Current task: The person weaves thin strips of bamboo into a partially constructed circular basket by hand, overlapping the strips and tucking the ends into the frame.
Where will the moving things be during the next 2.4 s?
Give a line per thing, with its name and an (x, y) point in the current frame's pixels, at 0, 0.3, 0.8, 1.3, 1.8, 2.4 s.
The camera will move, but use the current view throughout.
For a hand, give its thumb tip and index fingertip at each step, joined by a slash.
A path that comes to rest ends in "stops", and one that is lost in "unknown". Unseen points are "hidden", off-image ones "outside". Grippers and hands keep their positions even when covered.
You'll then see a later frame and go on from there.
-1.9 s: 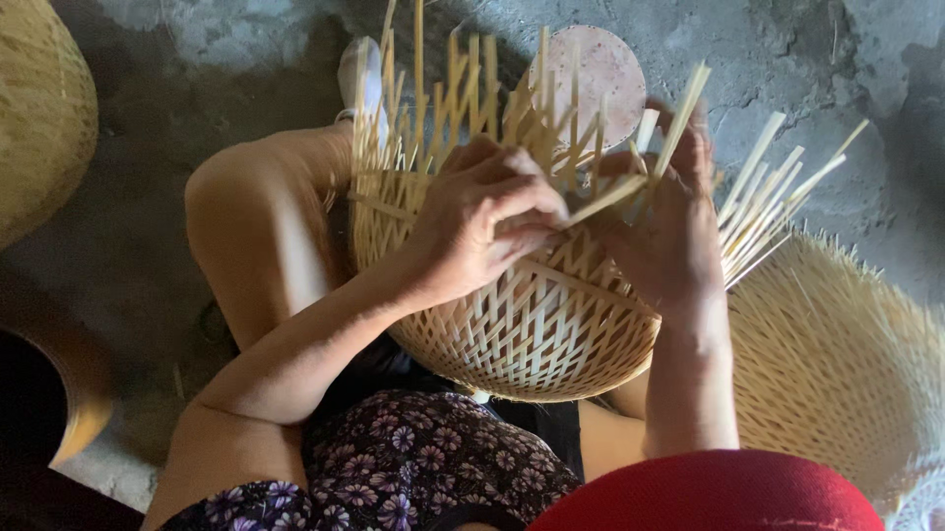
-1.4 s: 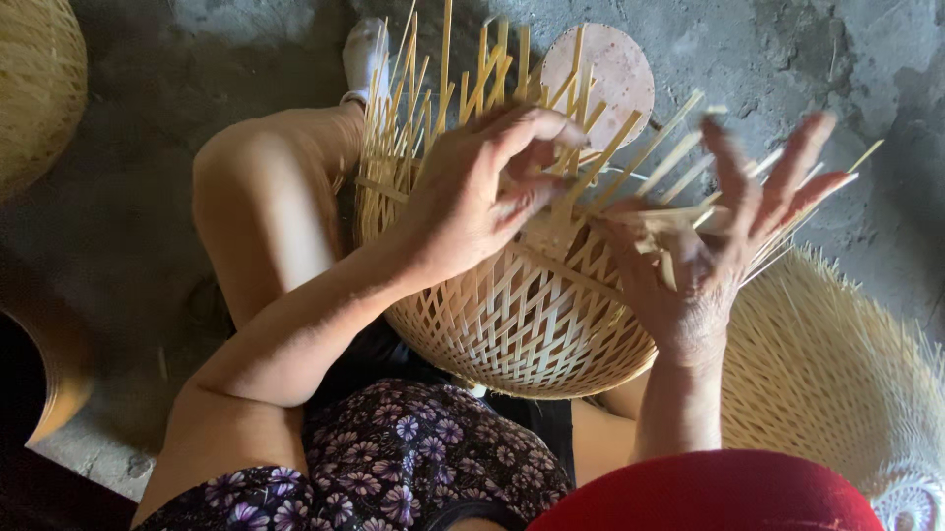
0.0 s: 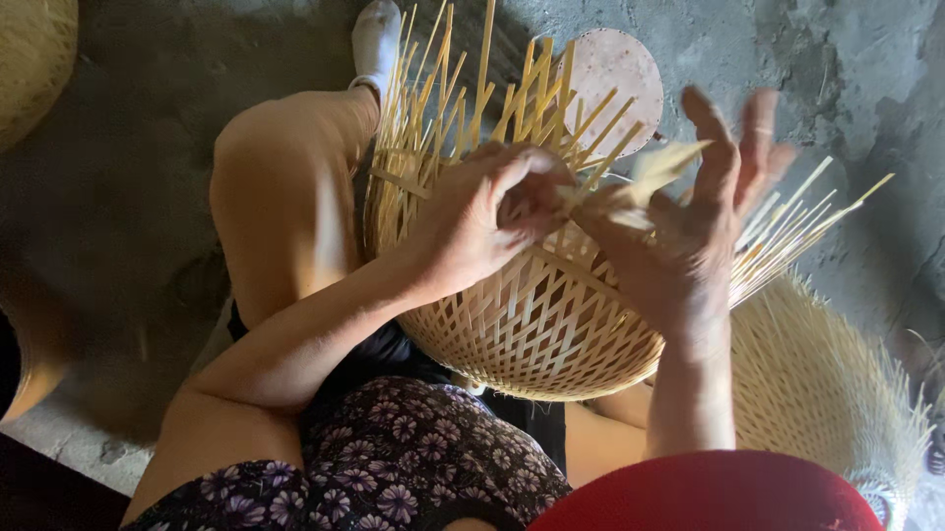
long thin bamboo strip: (613, 207) (565, 209) (600, 213) (580, 205) (575, 213) (562, 209)
left hand: (560, 221)/(560, 185) (552, 221)/(553, 180) (550, 223)/(548, 161) (551, 202)/(548, 192) (559, 219)/(544, 206) (538, 212)/(526, 186)
right hand: (576, 192)/(617, 207) (568, 217)/(600, 190) (577, 209)/(606, 207) (588, 201)/(617, 206) (571, 209)/(595, 168) (574, 198)/(610, 202)

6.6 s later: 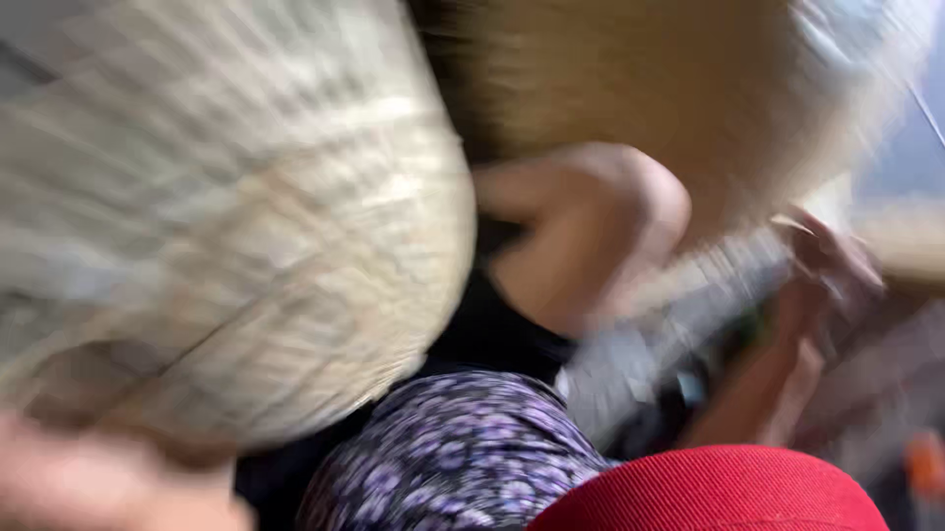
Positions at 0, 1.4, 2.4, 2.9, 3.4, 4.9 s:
partially woven bamboo basket: (258, 236) outside outside outside outside outside
left hand: (37, 314)/(5, 317) outside outside outside outside outside
right hand: (750, 236)/(757, 202) outside outside outside outside outside

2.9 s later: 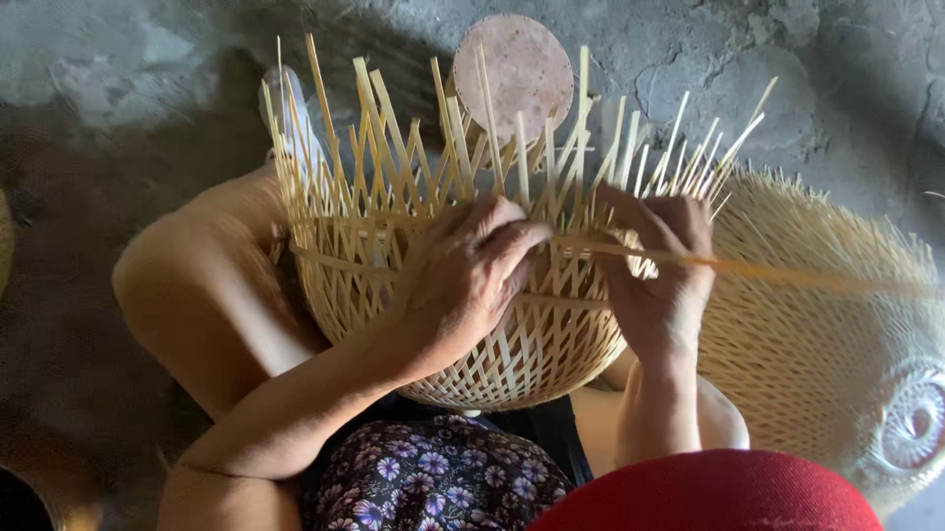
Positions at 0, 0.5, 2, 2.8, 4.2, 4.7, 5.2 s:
long thin bamboo strip: (694, 263) (665, 273) (573, 230) (578, 223) stops
left hand: (531, 262)/(541, 228) (549, 255)/(530, 236) (486, 227)/(458, 183) (471, 389)/(468, 287) (459, 177)/(425, 105) (452, 184)/(441, 168) (469, 176)/(463, 160)
right hand: (591, 235)/(615, 205) (589, 239)/(591, 224) (593, 227)/(608, 228) (603, 225)/(615, 229) (615, 228)/(622, 230) stops

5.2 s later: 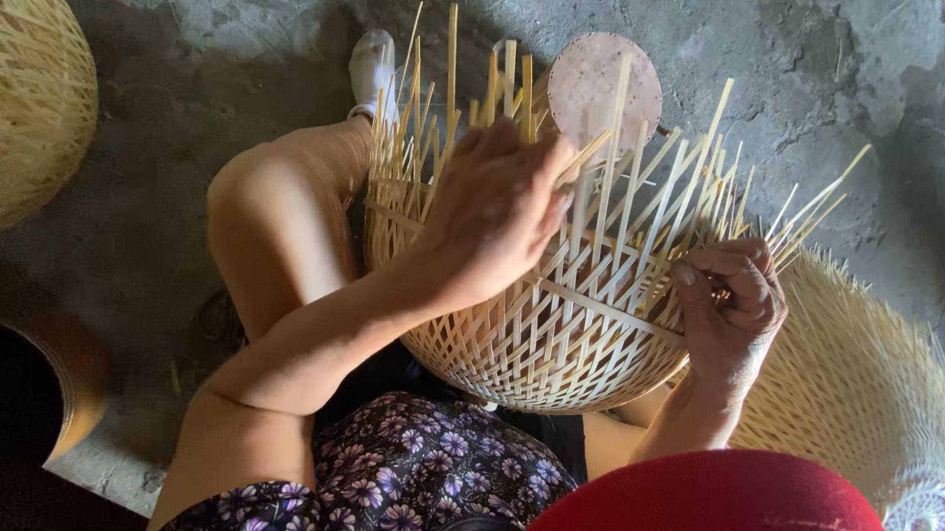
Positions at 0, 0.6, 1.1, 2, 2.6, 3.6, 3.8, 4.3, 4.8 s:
partially woven bamboo basket: (546, 268) (539, 270) (536, 272) (549, 270) (534, 277) (540, 257) (544, 269) (557, 261) (516, 262)
long thin bamboo strip: (650, 254) (643, 259) (641, 259) (645, 264) (627, 264) (669, 300) (704, 300) (699, 291) (748, 305)
left hand: (559, 184)/(562, 167) (572, 203)/(572, 193) (592, 208)/(598, 170) (627, 219)/(625, 213) (604, 176)/(619, 102) (486, 234)/(500, 215) (481, 232)/(493, 213) (513, 238)/(531, 225) (575, 264)/(605, 238)
right hand: (675, 265)/(684, 267) (666, 264)/(678, 266) (658, 265)/(671, 262) (643, 263)/(664, 255) (639, 268)/(658, 263) (572, 267)/(580, 257) (584, 280)/(611, 257) (671, 296)/(671, 280) (670, 300)/(688, 281)

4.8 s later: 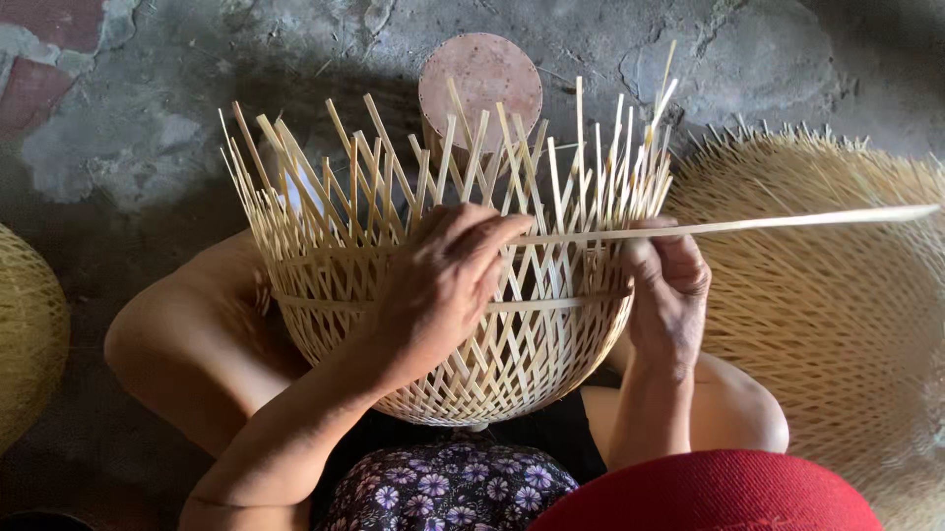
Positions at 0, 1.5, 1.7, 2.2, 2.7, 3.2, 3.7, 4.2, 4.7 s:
partially woven bamboo basket: (458, 280) (453, 278) (457, 284) (471, 274) (483, 269) (496, 268) (480, 276) stops
long thin bamboo strip: (701, 227) (687, 221) (719, 213) (587, 232) (587, 229) (581, 235) (583, 230) (579, 234) (576, 235)
left hand: (510, 260)/(521, 226) (520, 242)/(517, 230) (517, 250)/(518, 228) (537, 218)/(517, 219) (539, 204)/(518, 207) (569, 361)/(572, 260) (512, 251)/(510, 236) (525, 198)/(509, 193) (546, 210)/(533, 198)
right hand: (631, 248)/(641, 222) (550, 266)/(553, 263) (586, 228)/(598, 213) (587, 230)/(597, 227) (581, 227)/(597, 222) (590, 236)/(597, 226) (593, 233)/(607, 227) (588, 235)/(599, 232) (583, 235)/(596, 229)

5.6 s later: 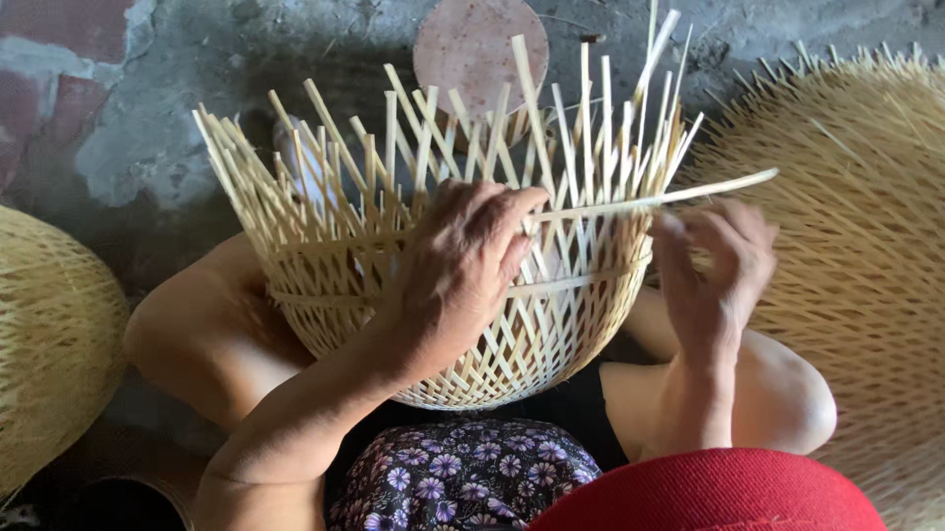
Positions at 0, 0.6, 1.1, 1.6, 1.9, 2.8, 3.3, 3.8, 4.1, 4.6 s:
partially woven bamboo basket: (450, 265) (456, 269) (450, 268) (447, 269) (444, 268) (459, 268) (490, 257) (489, 260) stops
long thin bamboo strip: (650, 201) (734, 208) (719, 231) (726, 202) (737, 127) (623, 194) (594, 203) (587, 204) stops
left hand: (533, 238)/(535, 194) (534, 241)/(533, 215) (540, 243)/(535, 222) (554, 228)/(532, 218) (537, 209)/(526, 207) (573, 195)/(549, 191) (562, 160)/(537, 173) (513, 163)/(500, 164) (547, 159)/(526, 157) (578, 174)/(571, 145)
right hand: (649, 217)/(659, 223) (565, 206)/(589, 180) (555, 214)/(557, 186) (581, 210)/(597, 196) (572, 205)/(582, 200) (597, 194)/(604, 184) (601, 204)/(603, 201) stops

